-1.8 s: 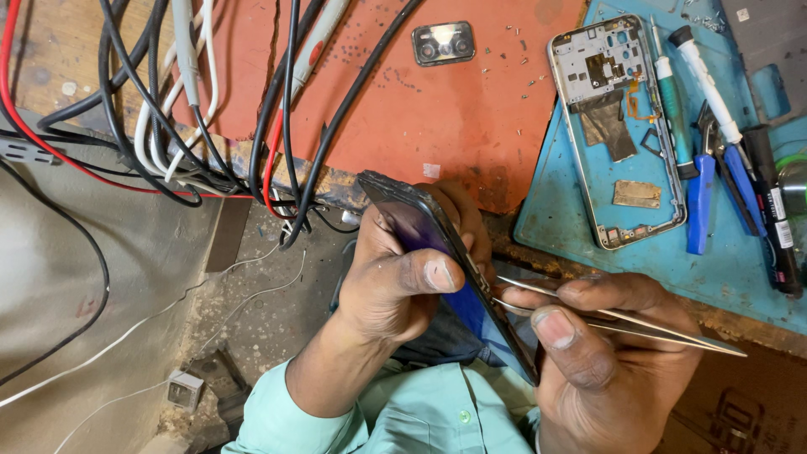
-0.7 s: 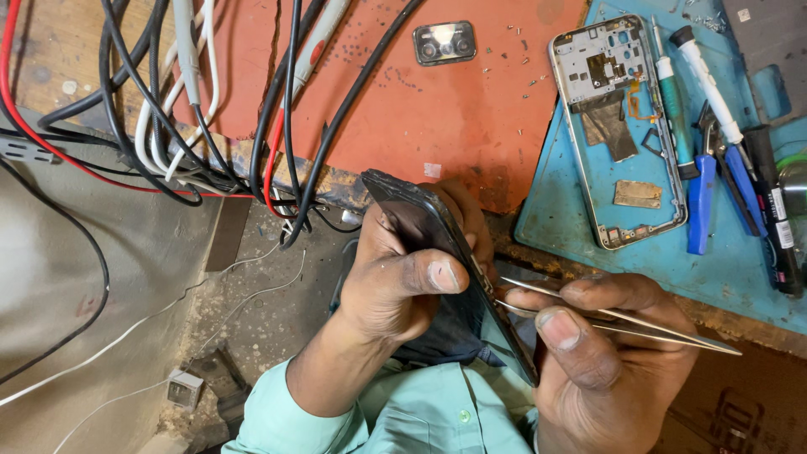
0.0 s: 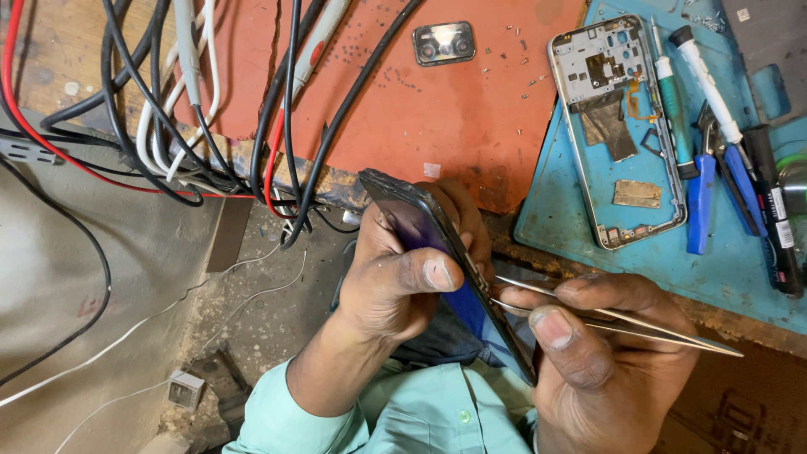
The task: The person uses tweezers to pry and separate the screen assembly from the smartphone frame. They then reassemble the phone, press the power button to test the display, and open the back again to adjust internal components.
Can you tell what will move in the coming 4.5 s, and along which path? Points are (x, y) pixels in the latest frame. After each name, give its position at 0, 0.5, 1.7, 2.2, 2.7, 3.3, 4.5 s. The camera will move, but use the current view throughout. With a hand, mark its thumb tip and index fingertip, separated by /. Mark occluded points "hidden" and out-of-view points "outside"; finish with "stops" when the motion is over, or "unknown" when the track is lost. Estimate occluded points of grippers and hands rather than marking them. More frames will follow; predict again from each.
black Oppo smartphone: (462, 271) (459, 274) (396, 304) (403, 300) (417, 305) (454, 261) (486, 226)
metal tweezers: (617, 322) (616, 322) (681, 370) (795, 233) outside outside outside
silver phone housing frame: (615, 132) (615, 132) (615, 132) (615, 132) (615, 132) (615, 132) (483, 211)
left hand: (453, 272)/(450, 248) (449, 277)/(448, 254) (313, 259)/(434, 217) (303, 226)/(475, 170) (289, 215)/(452, 165) (339, 191)/(478, 121) (369, 171)/(520, 101)
right hand: (561, 325)/(572, 303) (567, 323)/(574, 298) (665, 359)/(625, 335) (770, 261)/outside (758, 251)/outside (684, 210)/(705, 199) (492, 344)/(515, 337)

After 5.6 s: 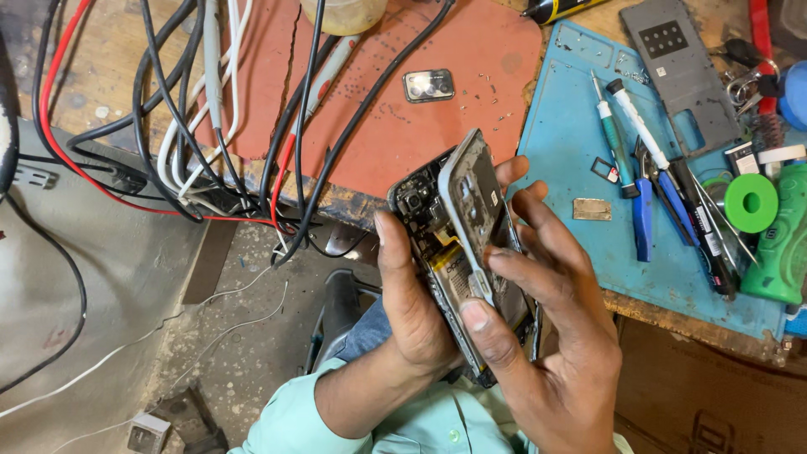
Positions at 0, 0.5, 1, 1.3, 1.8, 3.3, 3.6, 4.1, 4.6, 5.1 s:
black Oppo smartphone: (451, 267) (462, 266) (455, 273) (449, 272) (457, 274) (474, 282) (476, 278) (463, 264) (451, 261) (499, 284)
silver phone housing frame: (494, 246) (502, 234) (493, 253) (488, 264) (489, 268) (493, 266) (487, 265) (463, 257) (451, 254) (504, 278)
left hand: (367, 220)/(492, 160) (381, 220)/(494, 181) (380, 231)/(481, 175) (374, 231)/(478, 167) (397, 238)/(489, 173) (417, 227)/(526, 204) (401, 224)/(512, 199) (363, 217)/(449, 177) (345, 226)/(440, 175) (397, 229)/(449, 151)
right hand: (470, 306)/(497, 256) (486, 298)/(489, 239) (474, 307)/(487, 251) (471, 317)/(478, 259) (478, 320)/(476, 259) (479, 330)/(494, 270) (471, 337)/(484, 282) (494, 357)/(522, 334) (509, 364)/(521, 349) (552, 353)/(584, 334)

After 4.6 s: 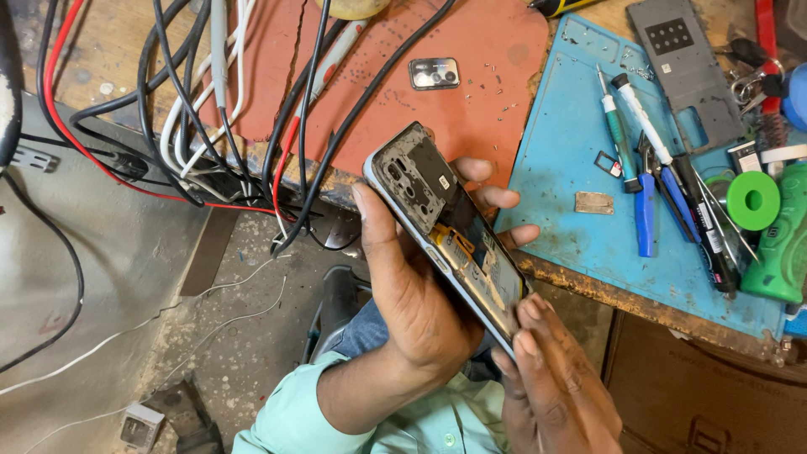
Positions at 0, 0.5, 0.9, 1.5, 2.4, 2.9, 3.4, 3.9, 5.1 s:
black Oppo smartphone: (454, 242) (502, 266) (525, 234) (516, 297) (517, 308) (472, 285) (476, 299) (505, 237) (492, 216)
silver phone housing frame: (454, 237) (508, 261) (557, 216) (522, 283) (523, 297) (473, 274) (476, 293) (505, 233) (495, 210)
left hand: (349, 203)/(445, 154) (401, 200)/(455, 125) (453, 203)/(456, 138) (518, 315)/(502, 270) (504, 312)/(501, 283) (397, 263)/(418, 245) (448, 323)/(438, 259) (449, 275)/(468, 250) (456, 220)/(467, 198)
right hand: (510, 350)/(522, 332) (553, 341)/(586, 323) (570, 312)/(607, 295) (561, 332)/(599, 280) (558, 331)/(603, 290) (528, 320)/(561, 286) (525, 322)/(561, 282) (540, 272)/(542, 271) (502, 236)/(517, 213)

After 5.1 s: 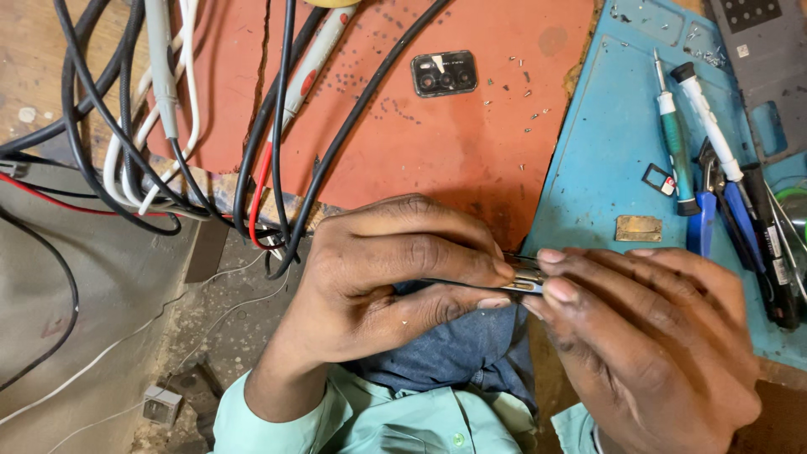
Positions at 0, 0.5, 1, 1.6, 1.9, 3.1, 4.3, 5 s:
black Oppo smartphone: (520, 288) (503, 285) (489, 283) (490, 285) (487, 284) (519, 295) (514, 293) (509, 290)
silver phone housing frame: (523, 279) (508, 279) (494, 277) (495, 279) (492, 278) (515, 282) (514, 284) (509, 280)
left hand: (474, 296)/(489, 271) (462, 295)/(482, 265) (462, 297)/(472, 264) (460, 295)/(472, 268) (464, 295)/(471, 267) (467, 306)/(455, 263) (474, 306)/(456, 263) (475, 304)/(449, 269)
right hand: (529, 299)/(553, 285) (535, 304)/(526, 290) (523, 305)/(527, 283) (522, 304)/(528, 287) (522, 302)/(525, 281) (524, 268)/(515, 238) (531, 270)/(512, 241) (521, 278)/(508, 244)

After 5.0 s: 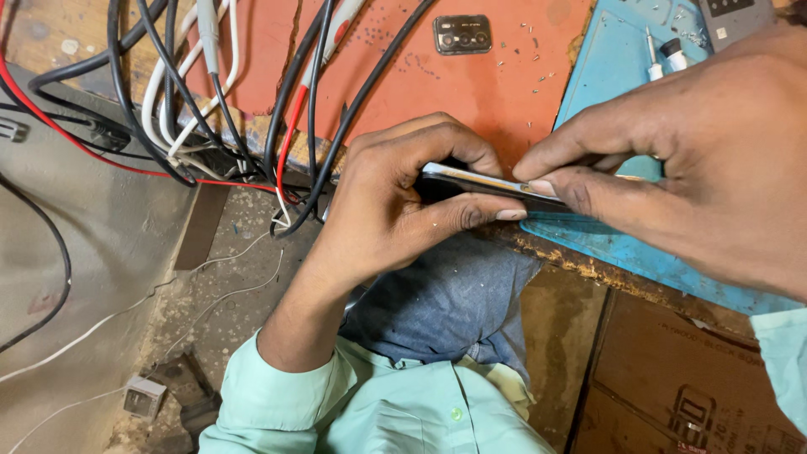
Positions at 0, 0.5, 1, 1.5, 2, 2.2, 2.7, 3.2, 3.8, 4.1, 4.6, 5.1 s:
black Oppo smartphone: (530, 201) (531, 202) (552, 206) (558, 209) (557, 208) (555, 213) (546, 209) stops
silver phone housing frame: (530, 192) (531, 192) (554, 195) (560, 198) (560, 198) (557, 202) (548, 194) stops
left hand: (501, 210)/(477, 182) (498, 205)/(481, 176) (512, 215)/(495, 182) (513, 217)/(511, 194) (512, 215)/(511, 183) (513, 216)/(513, 179) (509, 208)/(497, 186) (510, 204)/(498, 188) (510, 210)/(503, 192) (510, 203)/(500, 183) (499, 208)/(506, 177) (501, 204)/(499, 182)
right hand: (540, 191)/(528, 165) (547, 194)/(532, 161) (644, 232)/(676, 188) (633, 230)/(664, 206) (608, 242)/(652, 204) (604, 223)/(641, 190) (548, 179)/(547, 83) (539, 171)/(547, 71) (546, 176)/(543, 62) (560, 172)/(552, 59) (556, 173)/(548, 59) (566, 169)/(552, 63)

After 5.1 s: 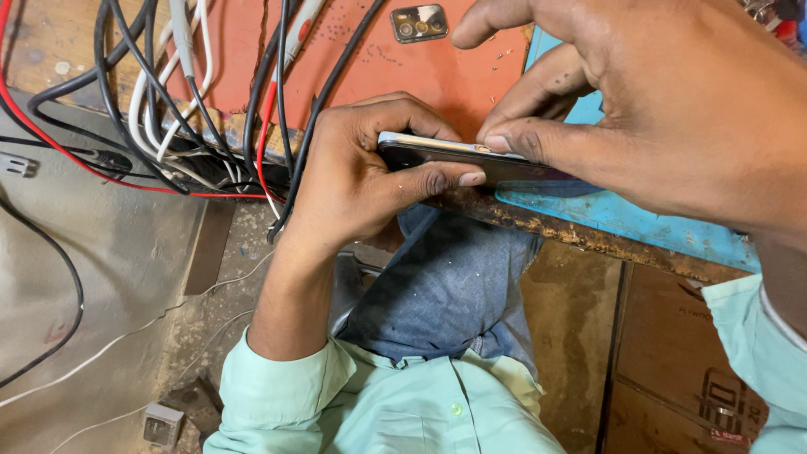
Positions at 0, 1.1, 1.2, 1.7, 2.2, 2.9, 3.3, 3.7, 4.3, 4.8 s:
black Oppo smartphone: (496, 165) (501, 154) (511, 156) (516, 173) (535, 120) (536, 210) (531, 217) (532, 209) stops
silver phone housing frame: (496, 153) (502, 141) (512, 143) (517, 162) (602, 113) (586, 228) (576, 234) (579, 229) (575, 228) (569, 218)
left hand: (460, 172)/(456, 153) (467, 164)/(452, 142) (472, 168)/(456, 143) (472, 184)/(461, 159) (552, 190)/(433, 56) (534, 305)/(510, 130) (519, 306)/(507, 130) (524, 305)/(509, 129) (519, 303)/(506, 127) (517, 298)/(504, 125)
right hand: (508, 128)/(477, 33) (552, 102)/(546, 67) (591, 27)/(584, 30) (612, 203)/(635, 145) (582, 260)/(613, 230) (591, 257)/(577, 237) (582, 261)/(570, 244) (582, 261)/(569, 242) (582, 257)/(566, 239) (572, 251)/(558, 235)

